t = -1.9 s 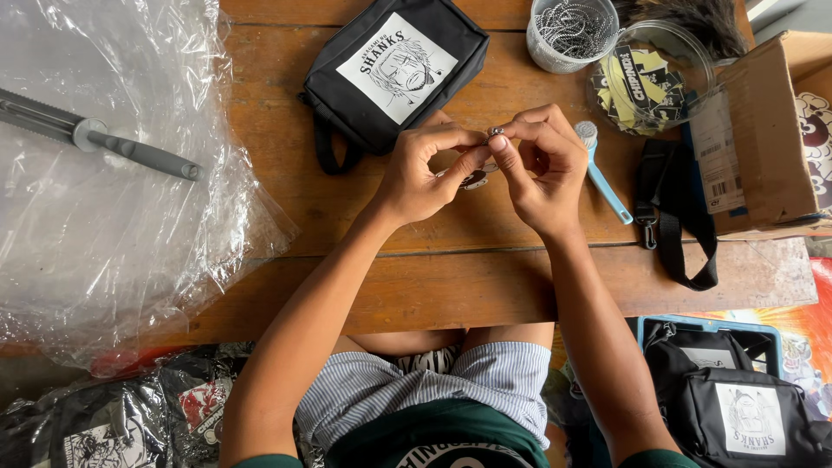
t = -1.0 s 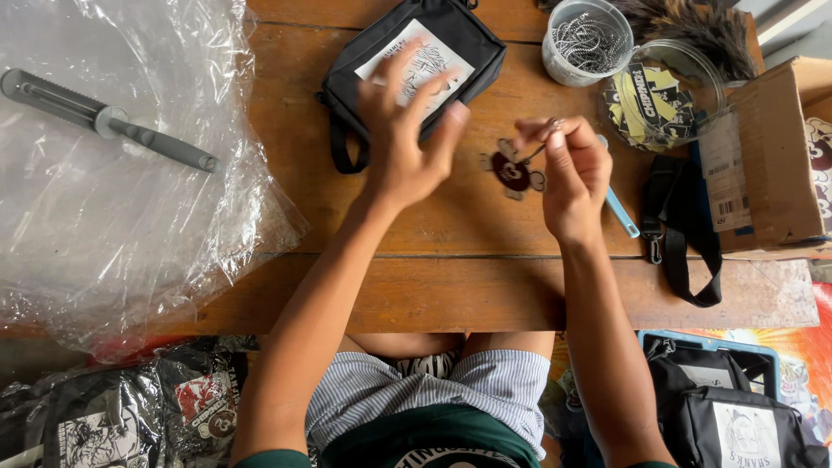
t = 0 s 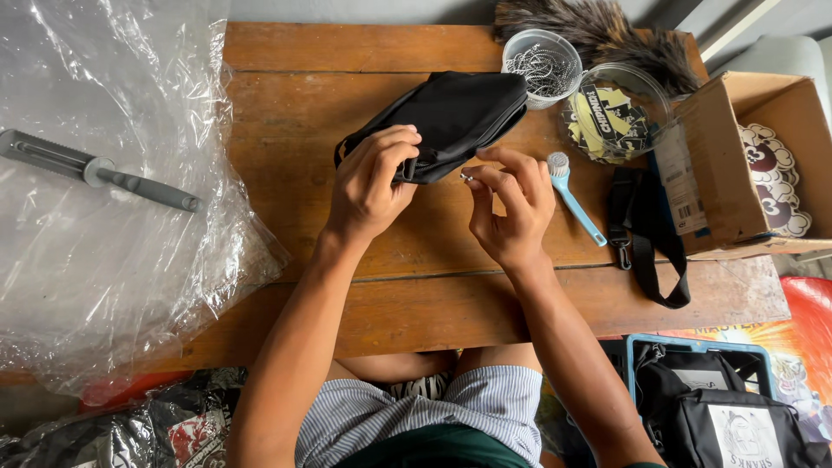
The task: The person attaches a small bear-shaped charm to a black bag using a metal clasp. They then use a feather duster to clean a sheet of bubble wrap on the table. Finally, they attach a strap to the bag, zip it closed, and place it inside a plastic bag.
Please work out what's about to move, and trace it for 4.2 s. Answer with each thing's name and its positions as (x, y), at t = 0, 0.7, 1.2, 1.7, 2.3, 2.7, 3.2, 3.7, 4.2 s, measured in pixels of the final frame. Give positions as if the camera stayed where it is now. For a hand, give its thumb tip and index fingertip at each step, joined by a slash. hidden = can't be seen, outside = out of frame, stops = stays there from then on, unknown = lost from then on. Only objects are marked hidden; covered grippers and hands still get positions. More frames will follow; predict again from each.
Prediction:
black pouch with white Shanks print: (442, 122) (434, 116) (446, 132) (428, 125) (407, 112) (410, 113) (421, 114) stops
bear-shaped charm tag with metal clasp: hidden hidden hidden hidden (467, 248) (486, 246) (480, 248) (475, 239) (465, 222)
left hand: (417, 147)/(420, 151) (359, 177)/(327, 141) (406, 161)/(343, 98) (448, 169)/(461, 162) (438, 161)/(423, 170) (415, 194)/(429, 180) (429, 192)/(456, 188) (434, 188)/(447, 191) (437, 184)/(442, 172)
right hand: (476, 168)/(468, 171) (521, 149)/(510, 157) (512, 149)/(514, 162) (473, 168)/(471, 176) (447, 185)/(441, 190) (460, 200)/(460, 204) (462, 206)/(461, 200) (464, 195)/(464, 196) (467, 177)/(463, 176)

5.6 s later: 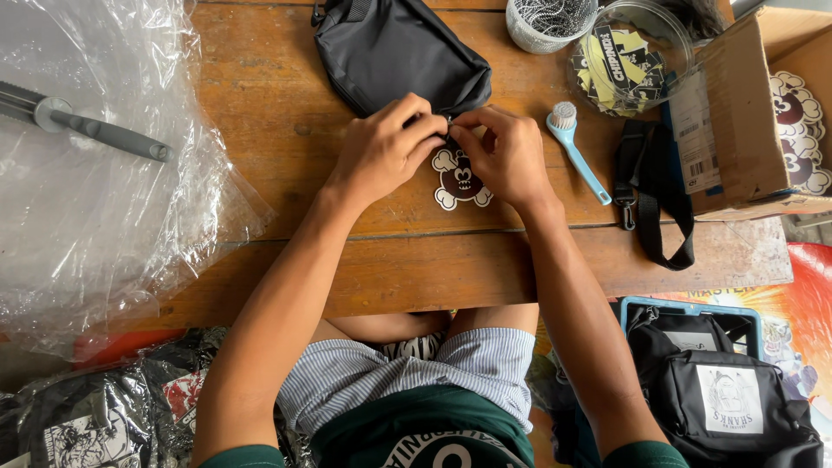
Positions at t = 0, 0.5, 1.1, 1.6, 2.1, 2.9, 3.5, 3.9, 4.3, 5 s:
black pouch with white Shanks print: (403, 55) (401, 56) (406, 61) (405, 64) (400, 68) (375, 76) (363, 76) (366, 78) (368, 73) (373, 93)
bear-shaped charm tag with metal clasp: (462, 179) (448, 166) (447, 171) (447, 172) (449, 173) (450, 171) (449, 170) (447, 170) (447, 172) (418, 92)
left hand: (440, 138)/(441, 134) (429, 114)/(431, 111) (432, 118)/(436, 118) (433, 123)/(440, 117) (432, 124)/(443, 116) (428, 124)/(440, 116) (429, 121)/(435, 117) (426, 121)/(434, 127) (432, 128)/(444, 136) (449, 125)/(447, 136)
right hand: (458, 130)/(455, 123) (444, 125)/(448, 127) (443, 130)/(443, 131) (442, 126)/(443, 128) (445, 132)/(446, 128) (448, 131)/(442, 126) (450, 126)/(447, 117) (441, 130)/(442, 117) (448, 125)/(445, 121) (449, 131)/(445, 135)

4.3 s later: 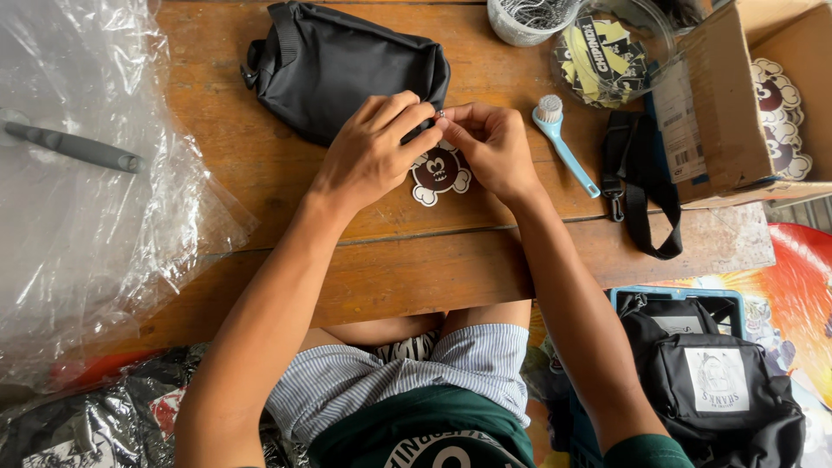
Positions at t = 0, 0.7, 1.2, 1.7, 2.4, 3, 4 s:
black pouch with white Shanks print: (351, 73) (358, 94) (358, 94) (358, 94) (335, 100) (327, 96) (329, 95)
bear-shaped charm tag with metal clasp: (437, 172) (404, 91) (393, 79) (400, 79) (415, 105) (436, 155) (442, 134)
left hand: (420, 127)/(433, 135) (438, 124)/(436, 135) (422, 107)/(425, 117) (421, 116)/(417, 127) (412, 153)/(406, 152) (409, 147)/(403, 153) (413, 149)/(413, 150)
right hand: (436, 123)/(432, 119) (438, 130)/(434, 134) (430, 125)/(432, 123) (434, 125)/(425, 128) (420, 149)/(414, 159) (425, 148)/(420, 140) (425, 137)/(424, 134)

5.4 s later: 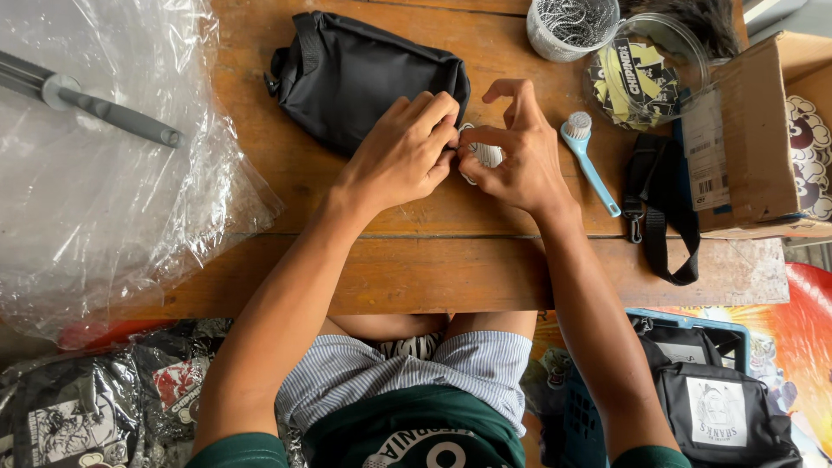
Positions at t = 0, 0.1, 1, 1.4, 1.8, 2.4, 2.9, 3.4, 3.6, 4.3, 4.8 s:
black pouch with white Shanks print: (372, 85) (369, 83) (383, 97) (385, 97) (389, 103) (390, 106) (401, 102) (400, 104) (399, 103) (399, 101) (399, 93)
bear-shaped charm tag with metal clasp: (484, 152) (481, 150) (472, 161) (474, 157) (470, 153) (471, 164) (489, 165) (487, 167) (477, 164) (472, 174) (474, 175)
left hand: (448, 152)/(443, 143) (453, 154)/(446, 140) (461, 149)/(457, 150) (461, 144)/(457, 145) (460, 144)/(456, 145) (456, 149)/(450, 145) (472, 155)/(466, 144) (465, 129)/(463, 145) (454, 130)/(459, 145) (441, 133)/(443, 140) (435, 137)/(440, 140)
right hand: (469, 150)/(458, 144) (469, 150)/(462, 146) (464, 150)/(462, 144) (465, 146)/(464, 142) (463, 148)/(464, 136) (463, 155)/(463, 154) (472, 149)/(467, 149) (469, 146)/(466, 145) (462, 147)/(461, 144) (475, 144)/(472, 145) (476, 149)/(475, 153)

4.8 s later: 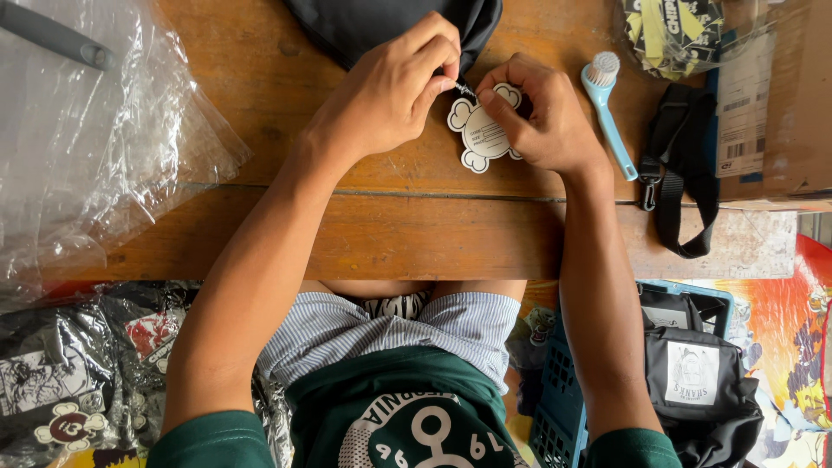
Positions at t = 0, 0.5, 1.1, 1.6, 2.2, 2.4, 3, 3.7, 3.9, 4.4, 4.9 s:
black pouch with white Shanks print: (393, 13) (393, 3) outside (333, 39) (359, 66) (366, 65) (365, 73) stops
bear-shaped charm tag with metal clasp: (487, 129) (500, 120) (562, 104) (558, 72) (498, 77) (512, 64) (517, 70) stops
gray roller brush with handle: (26, 25) (26, 25) (26, 25) (26, 25) (26, 25) (26, 25) (26, 25) outside outside outside outside
left hand: (435, 76)/(442, 80) (461, 87)/(439, 29) (399, 5)/outside outside (420, 41)/(408, 6) (400, 39)/(410, 6) outside outside outside outside outside
right hand: (483, 94)/(481, 99) (515, 76)/(503, 92) (591, 79)/(606, 39) (596, 52)/(586, 44) (509, 135)/(518, 35) (522, 89)/(532, 48) (533, 35)/outside outside (32, 39)/outside outside outside

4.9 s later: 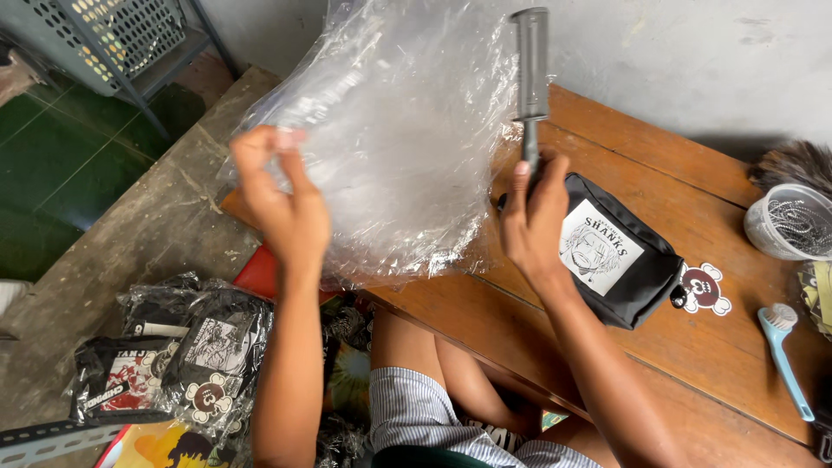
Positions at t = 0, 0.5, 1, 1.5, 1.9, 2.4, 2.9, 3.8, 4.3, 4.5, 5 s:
black pouch with white Shanks print: (603, 250) (603, 250) (603, 250) (603, 250) (603, 250) (603, 250) (601, 228) (676, 198) stops
gray roller brush with handle: (530, 120) (421, 155) (401, 167) stops
clear plastic bag: (377, 117) (286, 46) (474, 90) (499, 163) (570, 247) (566, 336) (607, 400) (636, 338) (641, 344) (623, 338) (635, 327)
left hand: (281, 139)/(284, 134) (244, 127)/(247, 127) (500, 237)/(492, 224) (515, 276)/(504, 221) (448, 226)/(404, 170) (462, 319)/(458, 263) (482, 344)/(498, 307) (579, 315)/(579, 248) (613, 338)/(605, 252) (580, 320)/(582, 239) (610, 309)/(611, 225)
right hand: (524, 165)/(530, 156) (434, 185)/(437, 164) (484, 250)/(503, 193) (628, 235)/(634, 209) (697, 275)/(684, 276) (725, 361)/(759, 334) (626, 251)/(629, 233) (636, 420)/(679, 363) (671, 347)/(702, 296) (640, 340)/(682, 285) (683, 316)/(727, 270)

